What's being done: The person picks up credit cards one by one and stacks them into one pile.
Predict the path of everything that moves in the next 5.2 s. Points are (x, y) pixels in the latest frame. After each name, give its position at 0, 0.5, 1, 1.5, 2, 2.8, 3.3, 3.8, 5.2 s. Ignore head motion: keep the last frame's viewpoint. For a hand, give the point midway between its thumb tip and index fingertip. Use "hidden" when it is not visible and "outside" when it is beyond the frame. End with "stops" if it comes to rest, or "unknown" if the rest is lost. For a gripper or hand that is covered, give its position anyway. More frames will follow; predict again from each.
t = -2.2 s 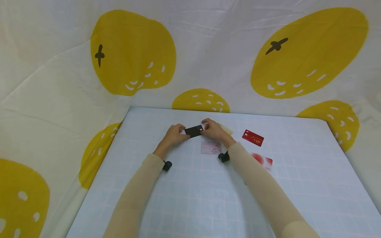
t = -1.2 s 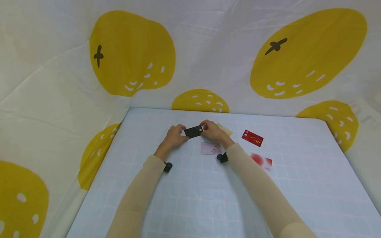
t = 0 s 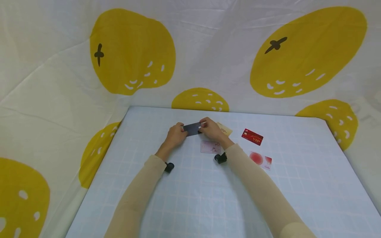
black credit card: (193, 129) (197, 129) (204, 133) (209, 141) (211, 145) stops
left hand: (184, 129) (186, 127) (194, 130) (199, 137) (200, 140) (202, 142) (203, 143) (202, 142) (213, 125)
right hand: (199, 125) (205, 125) (214, 130) (219, 138) (220, 142) (220, 144) (219, 144) (220, 144) (230, 130)

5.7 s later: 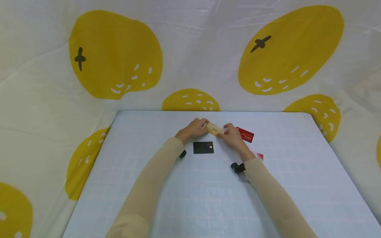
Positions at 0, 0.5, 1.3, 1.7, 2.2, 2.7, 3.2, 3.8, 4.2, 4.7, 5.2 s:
gold credit card: (214, 130) (214, 129) (214, 129) (214, 129) (213, 129) (212, 128) (209, 132) (205, 138) (203, 142) (203, 145) (204, 147)
left hand: (208, 126) (209, 126) (208, 126) (207, 125) (205, 124) (202, 125) (199, 130) (194, 136) (193, 139) (192, 142) (193, 144)
right hand: (221, 131) (220, 133) (221, 132) (221, 129) (222, 127) (222, 125) (219, 129) (215, 135) (214, 138) (213, 141) (212, 143)

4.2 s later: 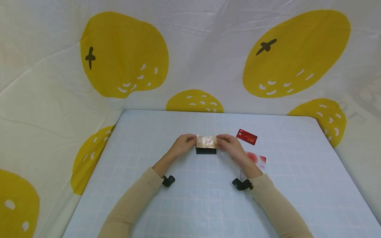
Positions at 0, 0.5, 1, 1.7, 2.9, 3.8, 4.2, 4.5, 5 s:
gold credit card: (207, 142) (206, 145) (207, 147) (206, 148) (206, 148) (199, 146) stops
left hand: (196, 139) (196, 142) (197, 145) (197, 146) (196, 145) (201, 138) (219, 134) (229, 132) (237, 130)
right hand: (217, 139) (216, 142) (215, 144) (214, 145) (215, 146) (217, 143) (230, 139) (241, 137) (255, 135)

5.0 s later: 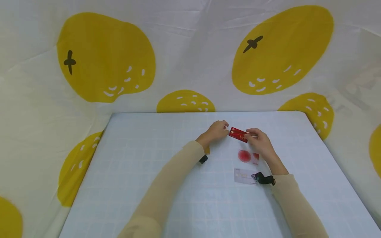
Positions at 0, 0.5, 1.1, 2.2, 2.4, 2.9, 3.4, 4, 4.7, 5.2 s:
dark red VIP card: (239, 135) (239, 135) (239, 134) (239, 134) (239, 134) (240, 134) (240, 133) (239, 133) (228, 133) (215, 135)
left hand: (229, 129) (232, 131) (232, 132) (232, 132) (232, 132) (232, 133) (232, 130) (231, 129) (219, 128) (206, 131)
right hand: (247, 133) (249, 135) (248, 137) (249, 137) (249, 137) (249, 134) (249, 132) (250, 131) (239, 130) (225, 132)

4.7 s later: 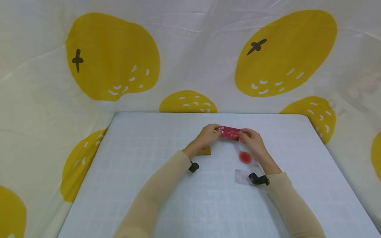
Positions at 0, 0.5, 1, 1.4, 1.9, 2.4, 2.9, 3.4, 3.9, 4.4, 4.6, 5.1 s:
dark red VIP card: (230, 134) (218, 135) (207, 140) (203, 143) (199, 147) stops
left hand: (221, 129) (208, 131) (198, 137) (194, 140) (190, 144) (190, 146) (190, 147) (188, 146) (190, 147) (207, 152) (214, 154) (233, 155)
right hand: (241, 131) (227, 133) (217, 137) (213, 139) (209, 143) (208, 144) (208, 145) (210, 144) (216, 145) (231, 148) (240, 151) (256, 153)

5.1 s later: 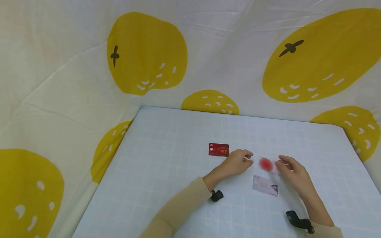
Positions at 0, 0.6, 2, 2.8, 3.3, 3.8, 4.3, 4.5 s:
left hand: (255, 160) (263, 161) (263, 163) (263, 162) (263, 162) (263, 160) stops
right hand: (280, 161) (284, 166) (280, 169) (281, 170) (283, 169) (283, 166) stops

